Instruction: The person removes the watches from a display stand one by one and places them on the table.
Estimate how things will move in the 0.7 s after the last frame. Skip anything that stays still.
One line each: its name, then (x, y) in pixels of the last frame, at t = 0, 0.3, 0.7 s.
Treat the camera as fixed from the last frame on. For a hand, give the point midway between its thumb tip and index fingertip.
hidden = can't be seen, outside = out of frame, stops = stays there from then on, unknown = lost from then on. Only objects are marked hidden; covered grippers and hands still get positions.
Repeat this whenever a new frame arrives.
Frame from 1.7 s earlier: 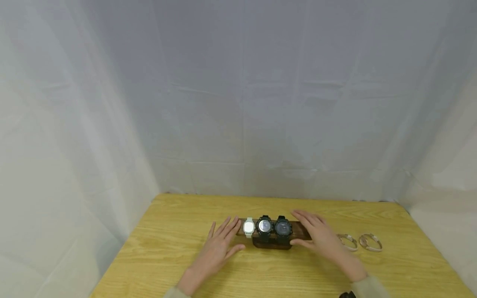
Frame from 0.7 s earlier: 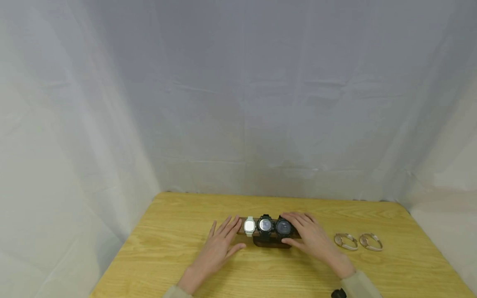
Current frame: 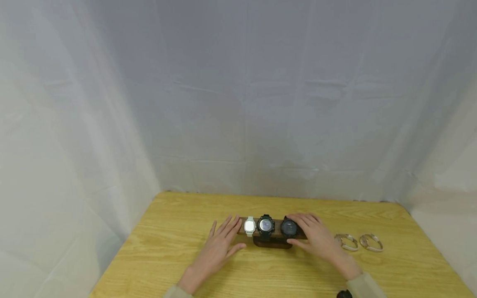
large black watch with dark dial: (288, 228) (294, 228) (302, 228)
right hand: (279, 226) (284, 226) (291, 226)

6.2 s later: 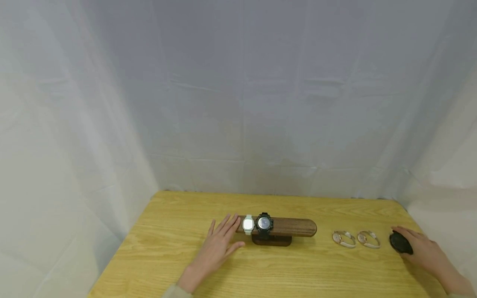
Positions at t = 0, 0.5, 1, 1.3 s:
right hand: (385, 239) (385, 238) (383, 235) (374, 224)

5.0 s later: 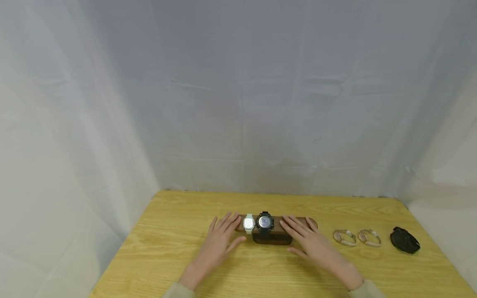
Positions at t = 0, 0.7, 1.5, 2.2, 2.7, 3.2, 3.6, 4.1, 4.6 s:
pale mint digital watch: (249, 223) (249, 223) (248, 223) (249, 224) (248, 223) (248, 223) (241, 223) (228, 221) (212, 218)
left hand: (236, 225) (246, 219) (247, 221) (246, 220) (246, 221) (245, 221) (239, 220) (226, 218) (211, 215)

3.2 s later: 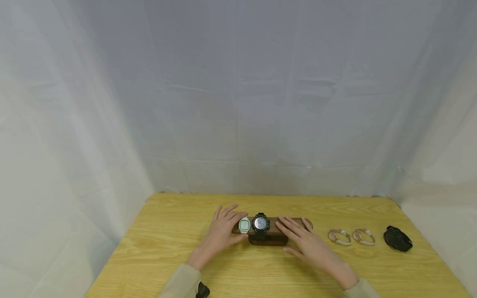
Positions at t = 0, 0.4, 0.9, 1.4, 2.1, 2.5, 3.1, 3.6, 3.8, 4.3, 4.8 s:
pale mint digital watch: (244, 224) (237, 225) (223, 223) (208, 221) (195, 225) (192, 232) (202, 234) (205, 237) (205, 237) (207, 236) (198, 236)
left hand: (241, 222) (235, 222) (222, 220) (206, 217) (193, 220) (190, 228) (198, 230) (201, 233) (201, 232) (202, 231) (204, 223)

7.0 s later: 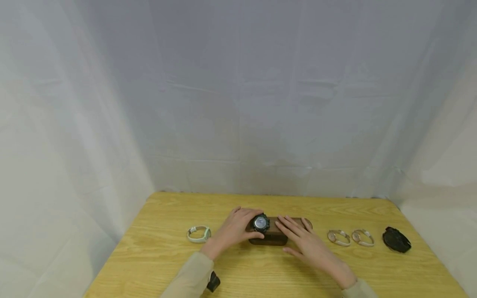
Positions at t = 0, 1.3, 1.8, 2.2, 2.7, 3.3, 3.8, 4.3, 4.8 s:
black sports watch with shiny dial: (260, 223) (247, 222) (242, 221) (238, 222) (234, 222) (221, 217) (204, 214) (193, 214) (181, 215)
left hand: (256, 221) (244, 221) (238, 220) (236, 220) (231, 220) (219, 216) (203, 212) (192, 212) (180, 213)

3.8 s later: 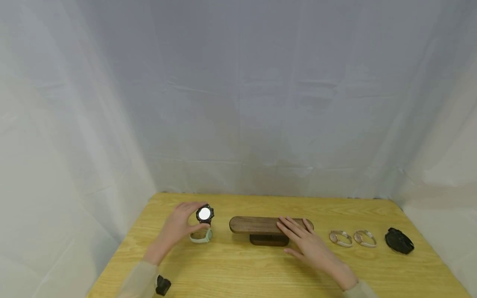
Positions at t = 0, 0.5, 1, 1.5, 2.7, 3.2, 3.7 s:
black sports watch with shiny dial: (204, 214) (193, 214) (181, 215) (172, 219) (171, 230) stops
left hand: (203, 213) (192, 212) (180, 213) (171, 216) (171, 226) stops

